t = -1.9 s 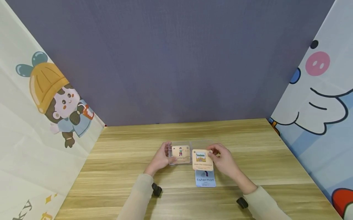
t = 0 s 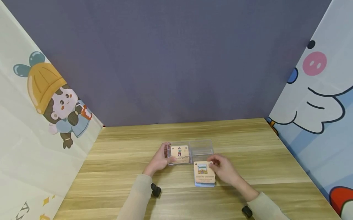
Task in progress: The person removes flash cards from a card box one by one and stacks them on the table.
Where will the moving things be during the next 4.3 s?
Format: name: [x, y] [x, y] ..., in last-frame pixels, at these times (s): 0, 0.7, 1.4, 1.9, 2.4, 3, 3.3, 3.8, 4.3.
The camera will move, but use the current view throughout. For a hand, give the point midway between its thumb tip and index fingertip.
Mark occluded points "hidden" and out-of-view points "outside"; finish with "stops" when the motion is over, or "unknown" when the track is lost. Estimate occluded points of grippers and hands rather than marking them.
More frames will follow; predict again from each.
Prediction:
right hand: [211, 165] [210, 168] [209, 169] [209, 170] [209, 170] [210, 167] [209, 165] [206, 159] [203, 155]

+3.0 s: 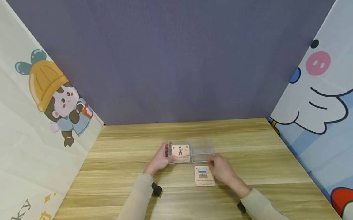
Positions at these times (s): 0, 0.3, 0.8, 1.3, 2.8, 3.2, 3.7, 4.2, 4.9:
right hand: [211, 167] [210, 164] [207, 158] [204, 155] [196, 147] [194, 147] [192, 146] [191, 146] [189, 147]

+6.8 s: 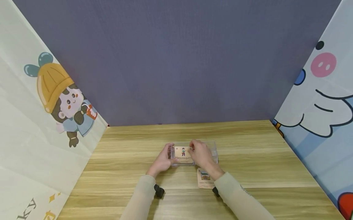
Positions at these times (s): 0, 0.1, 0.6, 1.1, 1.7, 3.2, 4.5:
beige guitar flash card: [184, 155] [184, 155] [183, 153] [184, 150] [184, 148] [190, 149] [195, 149]
right hand: [190, 150] [190, 150] [191, 149] [191, 147] [192, 145] [198, 142] [204, 142]

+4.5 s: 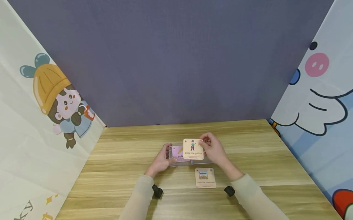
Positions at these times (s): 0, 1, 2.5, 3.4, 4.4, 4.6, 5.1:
beige guitar flash card: [193, 149] [197, 152] [203, 161] [205, 167] [206, 174] [206, 175] [206, 177]
right hand: [202, 141] [206, 144] [211, 153] [213, 160] [213, 166] [213, 167] [212, 169]

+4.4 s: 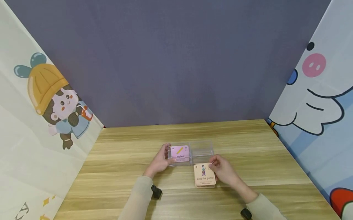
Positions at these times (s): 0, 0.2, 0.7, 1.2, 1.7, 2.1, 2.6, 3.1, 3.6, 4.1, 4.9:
beige guitar flash card: [205, 174] [205, 175] [205, 177] [202, 184] stops
right hand: [212, 166] [212, 167] [211, 169] [209, 176] [209, 176] [210, 177] [210, 176] [208, 172] [204, 165] [199, 158] [194, 152]

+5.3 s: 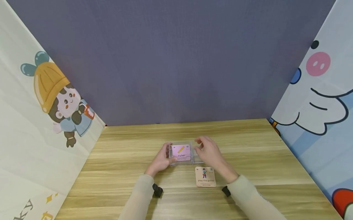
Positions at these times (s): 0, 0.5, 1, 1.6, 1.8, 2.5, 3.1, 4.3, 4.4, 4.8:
right hand: [196, 146] [194, 145] [192, 145] [191, 146] [190, 146] [189, 147] [187, 150] [189, 148] [190, 148] [191, 145]

